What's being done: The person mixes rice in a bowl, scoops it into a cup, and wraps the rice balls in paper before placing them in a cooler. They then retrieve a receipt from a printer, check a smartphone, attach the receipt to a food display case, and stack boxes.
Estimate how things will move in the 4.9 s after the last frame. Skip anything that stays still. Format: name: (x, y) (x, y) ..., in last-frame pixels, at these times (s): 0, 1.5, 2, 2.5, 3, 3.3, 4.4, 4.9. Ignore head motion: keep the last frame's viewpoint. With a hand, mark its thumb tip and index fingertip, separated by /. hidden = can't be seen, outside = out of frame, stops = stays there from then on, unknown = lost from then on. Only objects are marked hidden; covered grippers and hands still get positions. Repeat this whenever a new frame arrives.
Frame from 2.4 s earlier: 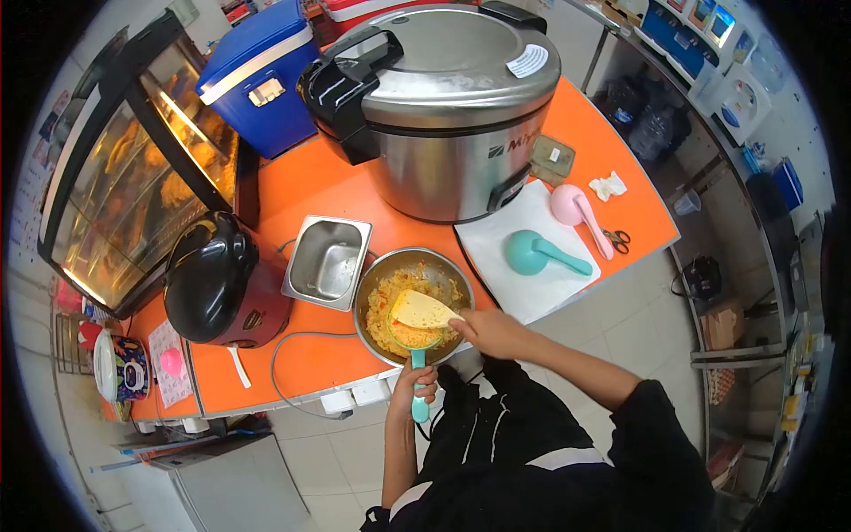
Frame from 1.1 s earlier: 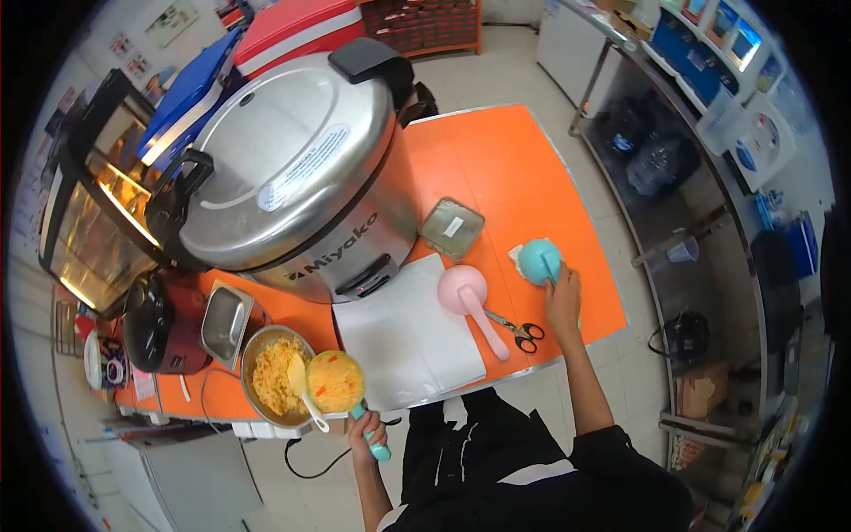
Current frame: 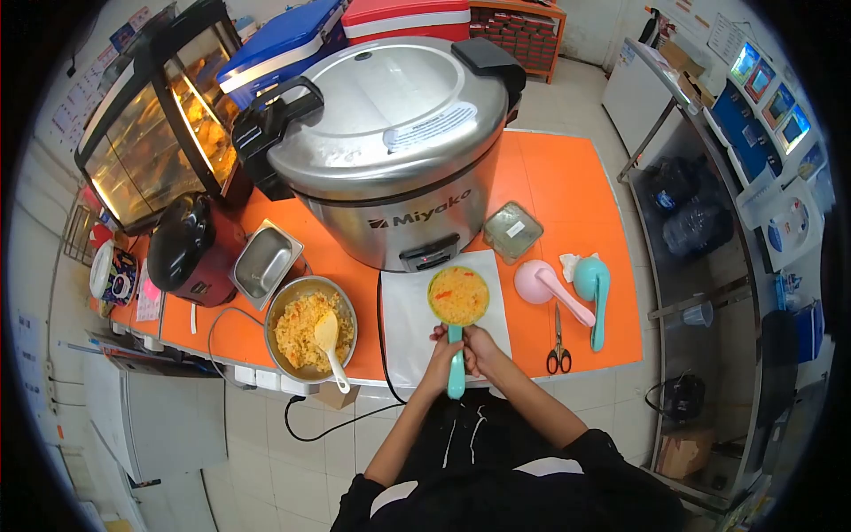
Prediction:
teal rice mold scoop: (457, 306) (313, 338) (323, 332) stops
yellow rice ball: (459, 295) (437, 327) (437, 327) (437, 327) (437, 327) (437, 327) hidden hidden
left hand: (457, 342)/(462, 338) (423, 384)/(419, 373) (447, 390)/(443, 391) (430, 389)/(425, 373) (400, 369)/(395, 365) (396, 362)/(394, 360) (470, 359)/(450, 329) (477, 354)/(448, 325)
right hand: (454, 321)/(440, 328) (318, 338)/(316, 321) (465, 367)/(461, 352) (470, 401)/(463, 393) (512, 350)/(511, 336) (509, 365)/(509, 344) (440, 293)/(442, 273) (439, 300)/(437, 285)

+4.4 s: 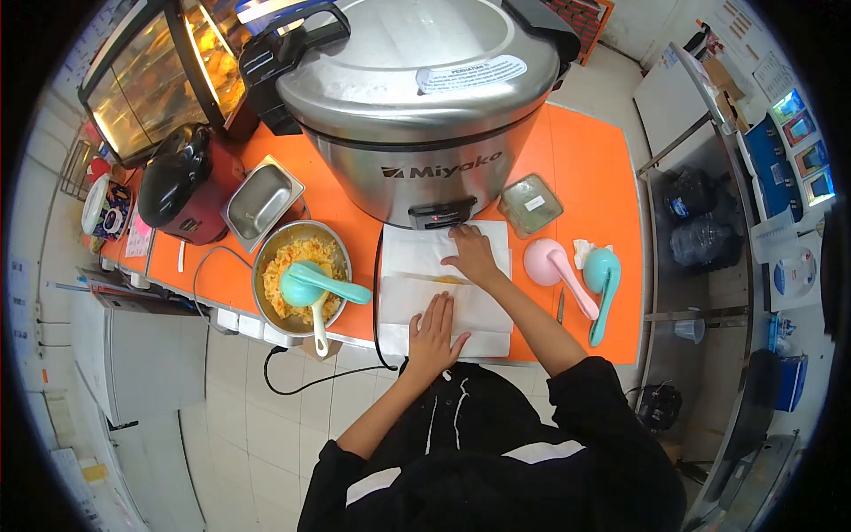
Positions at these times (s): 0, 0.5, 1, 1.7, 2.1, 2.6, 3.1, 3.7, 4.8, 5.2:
white wrapping paper sheet: (444, 285) (444, 287) (449, 303) (449, 306) (450, 306) (447, 307) (449, 301) (451, 302) (489, 321) (540, 310)
yellow rice ball: hidden hidden hidden hidden hidden (450, 311) (451, 303) (454, 303) (505, 328) (538, 315)
left hand: (468, 333)/(451, 298) (475, 329)/(449, 294) (466, 338)/(448, 303) (403, 278)/(411, 252) (388, 291)/(394, 267) (419, 327)/(420, 311) (425, 312)/(422, 301) (427, 301)/(432, 269) (496, 324)/(471, 290) (444, 341)/(425, 309)
right hand: (445, 257)/(450, 236) (442, 264)/(443, 248) (447, 310)/(439, 299) (441, 328)/(441, 299) (443, 329)/(443, 299) (465, 335)/(477, 309) (478, 309)/(498, 290) (477, 306)/(475, 296) (502, 328)/(511, 299) (546, 310)/(557, 290)

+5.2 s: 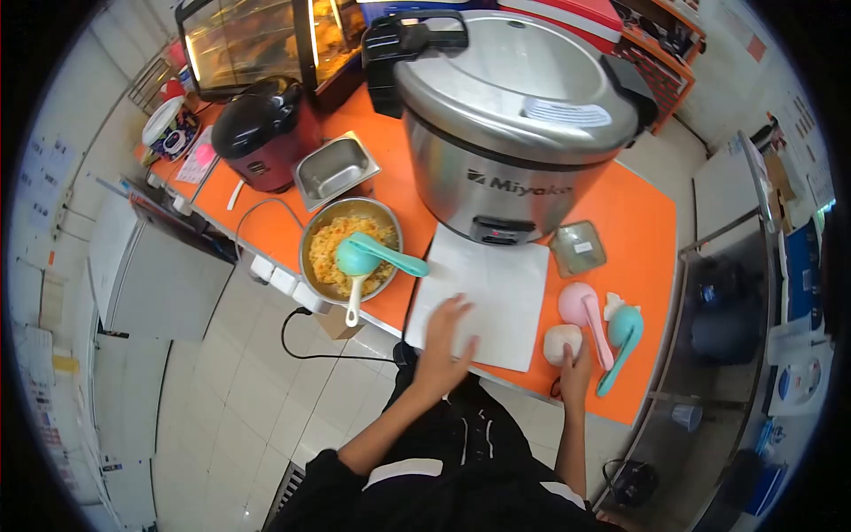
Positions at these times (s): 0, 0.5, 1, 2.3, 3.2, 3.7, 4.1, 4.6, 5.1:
teal rice mold scoop: (367, 254) (353, 254) (351, 220) (349, 269) (344, 259) (357, 237) (343, 233) (321, 242) (335, 245)
cream rice paddle: (355, 297) (354, 292) (377, 247) (377, 247) (377, 247) (377, 247) (377, 247) (384, 249) (349, 227)
left hand: (475, 341)/(468, 306) (357, 309)/(360, 315) (365, 319)/(362, 324) (304, 245)/(313, 236) (286, 259)/(313, 241) (284, 262)/(297, 255) (332, 275)/(353, 298) (328, 278)/(328, 291) (336, 286)/(333, 294)
right hand: (567, 346)/(582, 331) (371, 257)/(372, 238) (364, 226)/(375, 222) (362, 257)/(375, 254) (355, 255)/(357, 274) (368, 246)/(356, 264) (351, 250)/(336, 265) (396, 283)/(399, 268) (366, 242)/(372, 253)

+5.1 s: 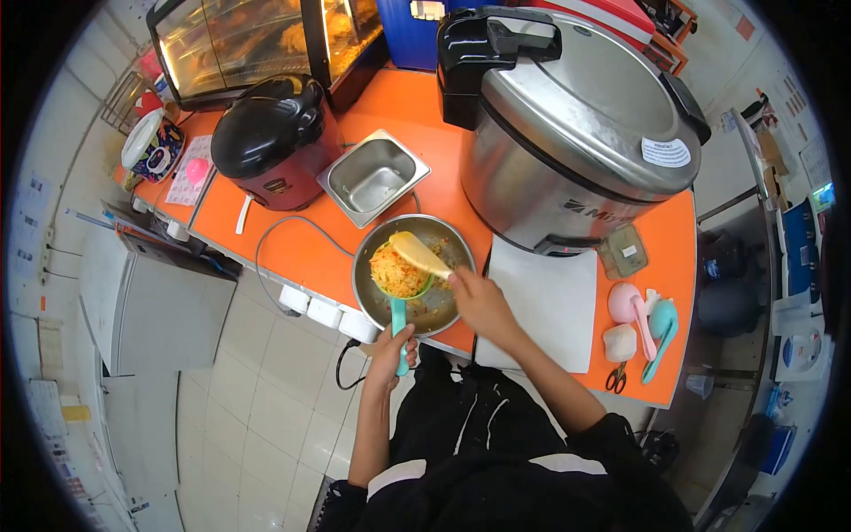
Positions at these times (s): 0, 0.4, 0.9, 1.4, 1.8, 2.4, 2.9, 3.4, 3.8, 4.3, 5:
teal rice mold scoop: (400, 277) (405, 284) (411, 287) (407, 284) (408, 280) (414, 266) (405, 280) (385, 280) (350, 282) (346, 269) (345, 269)
cream rice paddle: (422, 257) (425, 271) (419, 279) (422, 279) (437, 244) (417, 288) (428, 245) (427, 244) (419, 267) (411, 289) (400, 289)
left hand: (412, 324)/(407, 332) (416, 330)/(414, 332) (420, 330)/(418, 331) (409, 331)/(409, 331) (410, 326)/(409, 327) (416, 314)/(415, 319) (414, 333)/(409, 333) (396, 332)/(390, 332) (377, 327)/(368, 324) (371, 305)/(365, 299) (368, 302)/(361, 294)
right hand: (451, 276)/(452, 285) (456, 290)/(464, 296) (441, 304)/(458, 307) (448, 289)/(467, 297) (461, 272)/(462, 287) (445, 313)/(462, 299) (455, 265)/(461, 280) (457, 257)/(470, 253) (447, 229)/(443, 226) (424, 269)/(422, 262) (413, 272)/(414, 262)

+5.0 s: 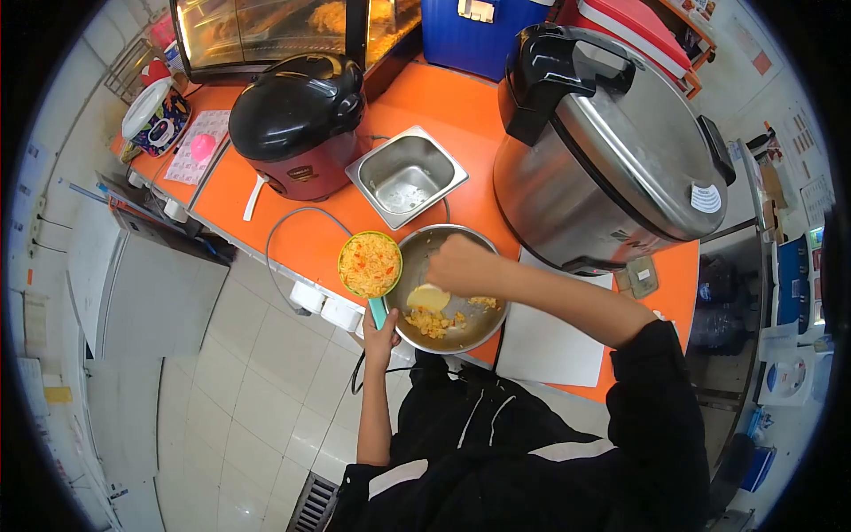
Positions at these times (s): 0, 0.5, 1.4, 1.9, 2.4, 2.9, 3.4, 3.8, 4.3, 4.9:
teal rice mold scoop: (371, 271) (371, 272) (376, 272) (372, 274) (370, 272) (379, 260) (380, 257) (355, 272) (390, 288) (448, 286)
cream rice paddle: (429, 297) (452, 284) (466, 307) (467, 316) (471, 310) (432, 316) (436, 297) (475, 284) (495, 267) (472, 276)
left hand: (395, 309)/(386, 299) (395, 309)/(386, 298) (400, 310)/(391, 299) (401, 309)/(392, 301) (400, 308)/(390, 296) (410, 305)/(401, 295) (402, 300)/(399, 298) (377, 311)/(381, 314) (406, 341)/(404, 338) (457, 337)/(453, 331)
right hand: (452, 283)/(453, 272) (472, 273)/(473, 267) (492, 287)/(491, 280) (484, 305)/(483, 302) (495, 304)/(496, 303) (449, 318)/(454, 311) (468, 294)/(463, 286) (508, 288)/(501, 281) (531, 280)/(521, 276) (485, 323)/(489, 301)

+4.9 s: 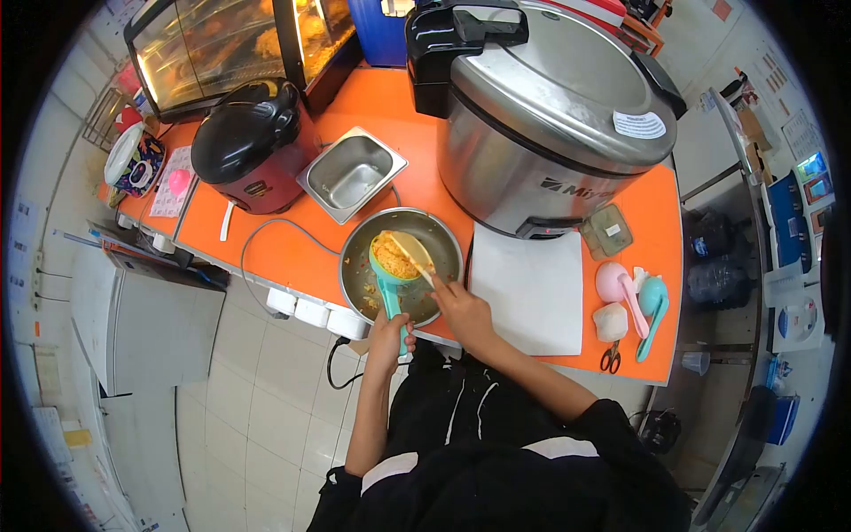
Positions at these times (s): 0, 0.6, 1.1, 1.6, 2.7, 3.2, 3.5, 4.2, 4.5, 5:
cream rice paddle: (415, 254) (426, 230) (414, 249) (409, 260) (415, 243) (406, 257) (413, 216) (407, 234) (417, 240) (412, 231)
left hand: (408, 315)/(405, 310) (404, 329)/(402, 327) (413, 328)/(405, 326) (417, 323)/(411, 321) (406, 324)/(399, 321) (409, 328)/(401, 323) (395, 337)/(388, 329) (395, 338)/(392, 324) (398, 337)/(393, 331) (403, 317)/(400, 312)
right hand: (436, 298)/(435, 276) (462, 258)/(456, 247) (443, 265)/(453, 269) (436, 278)/(449, 281) (442, 262)/(449, 269) (435, 277)/(447, 286) (446, 226)/(447, 243) (436, 245)/(447, 260) (449, 255)/(464, 267) (436, 261)/(437, 269)

